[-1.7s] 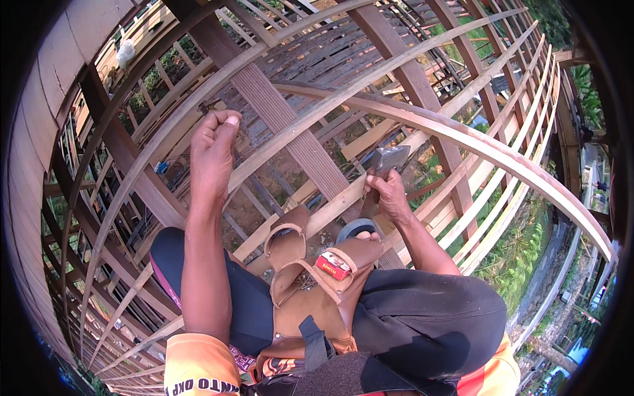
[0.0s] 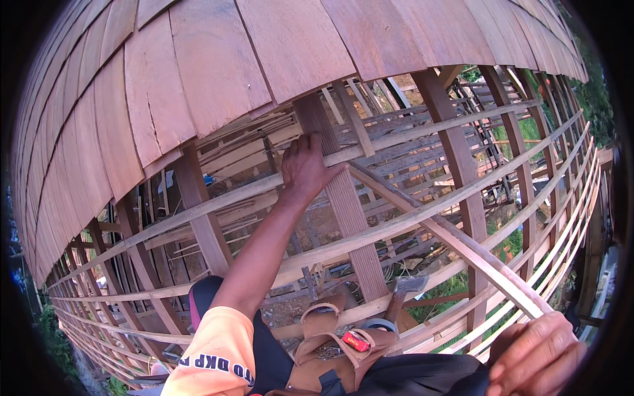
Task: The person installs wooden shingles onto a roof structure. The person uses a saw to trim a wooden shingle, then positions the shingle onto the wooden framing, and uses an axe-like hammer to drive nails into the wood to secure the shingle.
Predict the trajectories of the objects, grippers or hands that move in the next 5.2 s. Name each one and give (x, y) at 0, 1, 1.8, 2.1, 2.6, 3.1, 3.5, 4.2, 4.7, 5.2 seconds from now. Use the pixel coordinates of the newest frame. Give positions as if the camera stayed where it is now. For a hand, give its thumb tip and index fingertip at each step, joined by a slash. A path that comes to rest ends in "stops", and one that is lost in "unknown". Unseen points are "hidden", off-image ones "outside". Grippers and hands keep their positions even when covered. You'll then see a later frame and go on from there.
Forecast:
hatchet with wooden handle: (401, 295) (401, 295) (401, 295) (401, 295) (401, 295) (401, 295) (401, 295) (401, 291) (411, 307) (350, 174)
pink pencil: hidden (439, 122) (401, 168) (352, 174) (375, 163) (527, 291) hidden hidden hidden hidden
left hand: (345, 170)/(315, 138) (400, 110)/(394, 90) (410, 144)/(410, 124) (415, 143)/(419, 121) (403, 136)/(404, 112) (304, 158)/(312, 155) (267, 215)/(271, 205) (325, 155)/(324, 153) (322, 154)/(320, 153) (329, 165)/(325, 162)

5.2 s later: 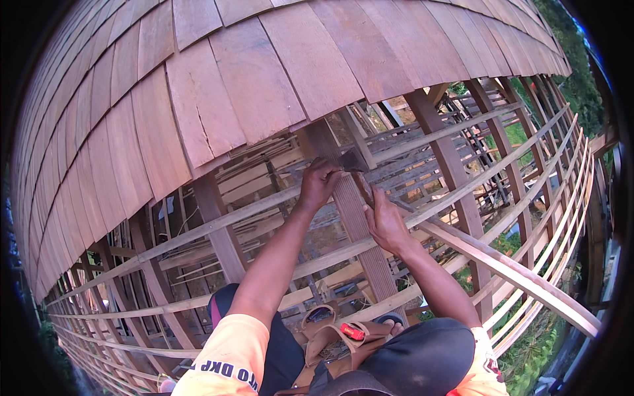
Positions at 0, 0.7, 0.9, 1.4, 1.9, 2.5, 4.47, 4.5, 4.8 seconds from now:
hatchet with wooden handle: (361, 180) (375, 191) (394, 182) (402, 214) (435, 219) (422, 231) (361, 181) (364, 179) (383, 184)
short wooden spacer stick: (358, 137) (358, 137) (358, 137) (350, 124) outside (221, 31) stops
small metal nail: (340, 171) (339, 167) (339, 165) (326, 115) (298, 20) (304, 54) (336, 169) (338, 167) hidden
left hand: (341, 174)/(337, 172) (338, 175)/(336, 172) (337, 172)/(335, 170) (357, 138)/(355, 127) (283, 25)/(285, 20) (307, 71)/(300, 61) (334, 173)/(335, 170) (333, 172)/(334, 169) (313, 155)/(303, 161)
right hand: (368, 205)/(374, 184) (374, 218)/(380, 200) (388, 209)/(394, 192) (389, 235)/(395, 228) (417, 240)/(428, 226) (405, 254)/(410, 245) (367, 209)/(373, 196) (368, 207)/(373, 194) (379, 214)/(385, 197)

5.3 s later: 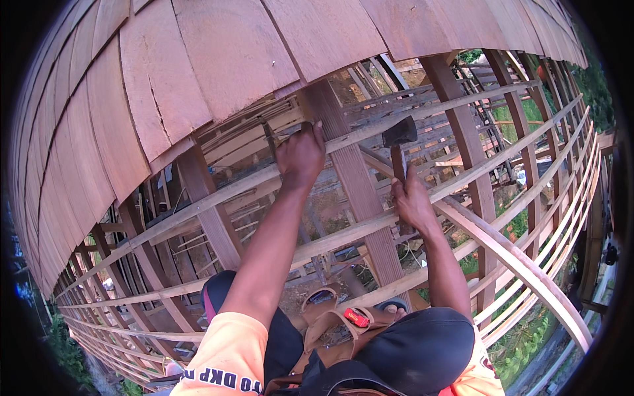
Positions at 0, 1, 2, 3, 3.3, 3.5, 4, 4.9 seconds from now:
hatchet with wooden handle: (398, 153) (372, 155) (371, 155) (417, 165) (380, 161) (448, 169) (498, 214) (511, 219)
right hand: (397, 183)/(400, 179) (371, 186)/(382, 168) (370, 186)/(380, 171) (399, 180)/(402, 166) (382, 177)/(384, 173) (408, 175)/(408, 173) (462, 212)/(447, 177) (429, 167)/(432, 176)

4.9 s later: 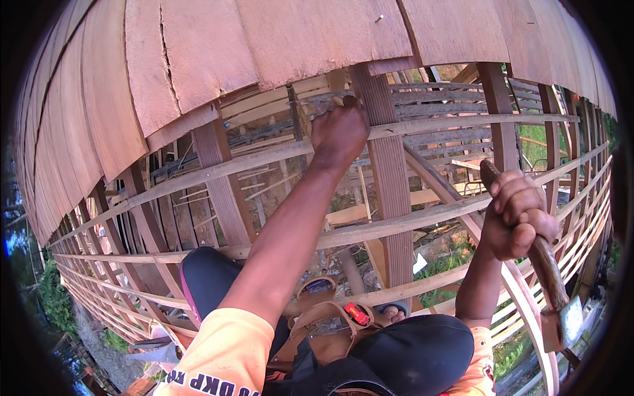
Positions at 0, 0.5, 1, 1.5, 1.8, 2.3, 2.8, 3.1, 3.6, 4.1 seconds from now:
hatchet with wooden handle: (547, 272) (439, 165) (426, 138) (420, 145) (472, 202) (414, 147) (410, 144) (546, 302) (482, 215) (411, 264)
left hand: (357, 114)/(348, 115) (367, 107)/(357, 112) (362, 107)/(354, 110) (360, 111)/(352, 114) (360, 108)/(352, 114) (359, 106)/(350, 113) (358, 101)/(349, 104) (356, 110)/(350, 110) (353, 112)/(347, 111) (317, 122)/(309, 113)
right hand: (488, 192)/(483, 197) (434, 161)/(440, 168) (428, 160)/(433, 158) (427, 166)/(433, 166) (446, 168)/(451, 175) (422, 164)/(430, 164) (415, 157)/(428, 163) (509, 280)/(505, 206) (439, 203)/(439, 172) (397, 281)/(401, 272)

